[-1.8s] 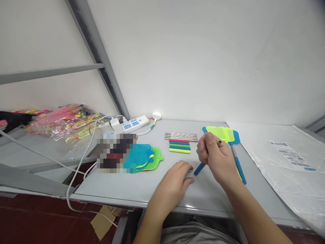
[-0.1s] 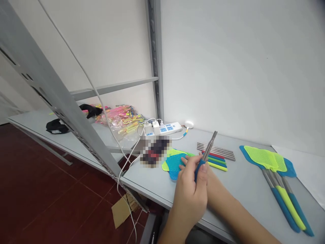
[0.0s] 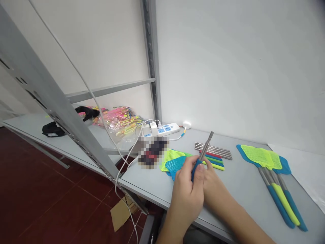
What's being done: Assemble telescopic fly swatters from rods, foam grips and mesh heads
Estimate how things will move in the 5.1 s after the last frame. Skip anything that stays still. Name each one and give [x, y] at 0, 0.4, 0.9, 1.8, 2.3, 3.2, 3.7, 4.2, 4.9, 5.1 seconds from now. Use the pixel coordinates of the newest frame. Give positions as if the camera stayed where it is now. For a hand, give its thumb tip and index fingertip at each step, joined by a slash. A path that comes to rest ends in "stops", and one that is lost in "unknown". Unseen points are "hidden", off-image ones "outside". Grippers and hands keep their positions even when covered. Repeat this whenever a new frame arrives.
telescopic rod with blue grip: [200, 158] [219, 168] [245, 193] [256, 207] [275, 221] [243, 202] [285, 213] [301, 228] [301, 219] [299, 220]
blue mesh swatter head: [177, 166] [300, 185] outside outside outside hidden hidden hidden hidden hidden
left hand: [201, 166]/[204, 160] [220, 174]/[221, 171] [246, 198]/[236, 202] [256, 211]/[249, 215] [274, 226]/[273, 223] [230, 201]/[229, 202] [247, 194]/[262, 196] [287, 221]/outside [197, 163]/[199, 186] [207, 168]/[209, 193]
right hand: [192, 175]/[181, 173] [291, 186]/[301, 185] outside outside/[320, 239] outside unknown

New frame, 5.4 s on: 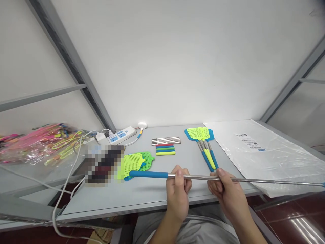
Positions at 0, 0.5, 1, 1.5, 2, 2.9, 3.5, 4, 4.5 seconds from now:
telescopic rod with blue grip: [223, 179] [201, 178] [189, 173] [187, 170] [188, 175] [198, 192] [164, 164] [168, 167] [166, 170]
blue mesh swatter head: [313, 165] outside outside outside outside [308, 170] [270, 157] [275, 158] [271, 158]
left hand: [179, 169]/[183, 186] [116, 165]/[124, 185] [113, 164]/[119, 182] unknown
right hand: [220, 169]/[222, 192] [236, 167]/[249, 189] [247, 161]/[259, 185] [262, 157]/[267, 181] [258, 159]/[253, 177] [232, 172]/[227, 193] [264, 156]/[259, 173] [285, 159]/[281, 162] unknown

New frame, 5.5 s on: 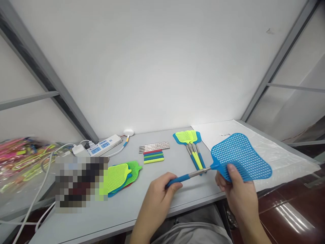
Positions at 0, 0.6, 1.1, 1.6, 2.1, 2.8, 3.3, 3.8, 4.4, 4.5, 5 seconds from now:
telescopic rod with blue grip: [186, 177] [210, 158] [199, 154] [199, 154] [200, 156] [201, 155] [201, 156] [201, 155] [199, 157] stops
blue mesh swatter head: [240, 159] [202, 128] [192, 134] stops
left hand: [181, 181]/[180, 188] [177, 174]/[181, 174] [159, 170]/[164, 172] [158, 170]/[163, 172] [200, 176]/[196, 163] [204, 172]/[197, 157] [202, 171]/[197, 157] [205, 168]/[199, 155] [200, 179]/[194, 162] [193, 180]/[187, 164] [168, 177]/[162, 165]
right hand: [224, 165]/[223, 174] [207, 151]/[206, 147] [197, 147]/[198, 145] [197, 150]/[197, 147] [200, 152]/[199, 151] [201, 155]/[199, 153] [207, 154]/[201, 154] [206, 157]/[202, 156] [205, 158]/[202, 157] [202, 157]/[201, 155] [157, 145]/[158, 146]

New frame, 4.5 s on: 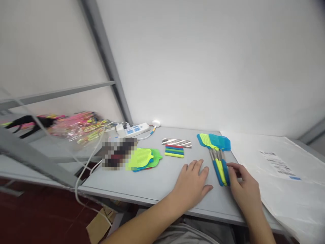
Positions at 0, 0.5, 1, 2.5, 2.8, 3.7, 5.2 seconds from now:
neon yellow foam grip: [174, 155] [174, 155] [177, 162] [180, 166] [182, 166] [182, 173] [181, 175]
telescopic metal rod: hidden [175, 140] [176, 135] [217, 173] [225, 168] [217, 151] [179, 160]
left hand: [212, 186]/[208, 168] [185, 173]/[181, 160] [183, 174]/[182, 161] [177, 168]/[176, 167] [175, 168]/[178, 165] [182, 175]/[184, 176] [183, 177]/[185, 174]
right hand: [228, 167]/[226, 165] [180, 140]/[180, 141] [179, 137]/[179, 137] [222, 167]/[210, 172] [233, 164]/[219, 167] [210, 145]/[206, 159] [171, 145]/[172, 159]

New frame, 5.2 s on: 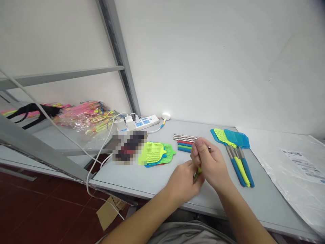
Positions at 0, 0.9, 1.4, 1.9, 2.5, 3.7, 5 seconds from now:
neon yellow foam grip: [198, 172] [178, 170] [117, 184] [169, 136] [185, 179] [224, 199] hidden
telescopic metal rod: [203, 157] [183, 153] [123, 162] [177, 117] [205, 172] [247, 198] [236, 200]
neon yellow mesh swatter head: [151, 153] [151, 153] [149, 155] [150, 155] [264, 171] outside outside
left hand: [202, 175]/[204, 172] [182, 162]/[184, 163] [124, 171]/[129, 174] [178, 126]/[176, 136] [201, 178]/[202, 182] [244, 204]/[243, 211] [238, 200]/[234, 220]
right hand: [197, 141]/[196, 157] [202, 131]/[187, 128] [140, 171]/[145, 150] [164, 160]/[156, 158] [255, 174]/[287, 148] outside outside/[291, 167]

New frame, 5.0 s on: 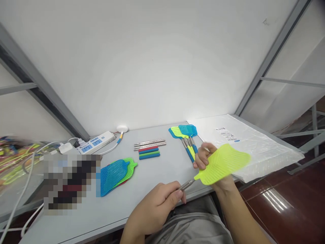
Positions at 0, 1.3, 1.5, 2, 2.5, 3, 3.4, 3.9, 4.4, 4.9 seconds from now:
neon yellow foam grip: hidden hidden [144, 188] [126, 191] outside [66, 196] [103, 178] [131, 185] [71, 195] [126, 185]
telescopic metal rod: [184, 186] [196, 166] [193, 167] [182, 173] [163, 176] [194, 165] [210, 160] [205, 172] [159, 172] [169, 177]
neon yellow mesh swatter head: [223, 163] [255, 132] [261, 139] [248, 154] [291, 146] [291, 152] [287, 157] [283, 164] [249, 149] [230, 168]
left hand: [183, 187]/[186, 204] [168, 182]/[164, 194] [168, 179]/[170, 183] [169, 176]/[182, 174] [56, 194]/[77, 200] [110, 179]/[132, 173] [75, 179]/[96, 176] [112, 185]/[132, 183] [39, 202]/[50, 197] [104, 185]/[123, 183]
right hand: [214, 155]/[204, 146] [233, 143]/[229, 144] [217, 153]/[212, 155] [211, 159]/[203, 163] [251, 144]/[248, 150] [217, 155]/[210, 156] [230, 152]/[224, 154] [194, 170]/[188, 169] [230, 148]/[220, 150] [204, 163]/[193, 160]

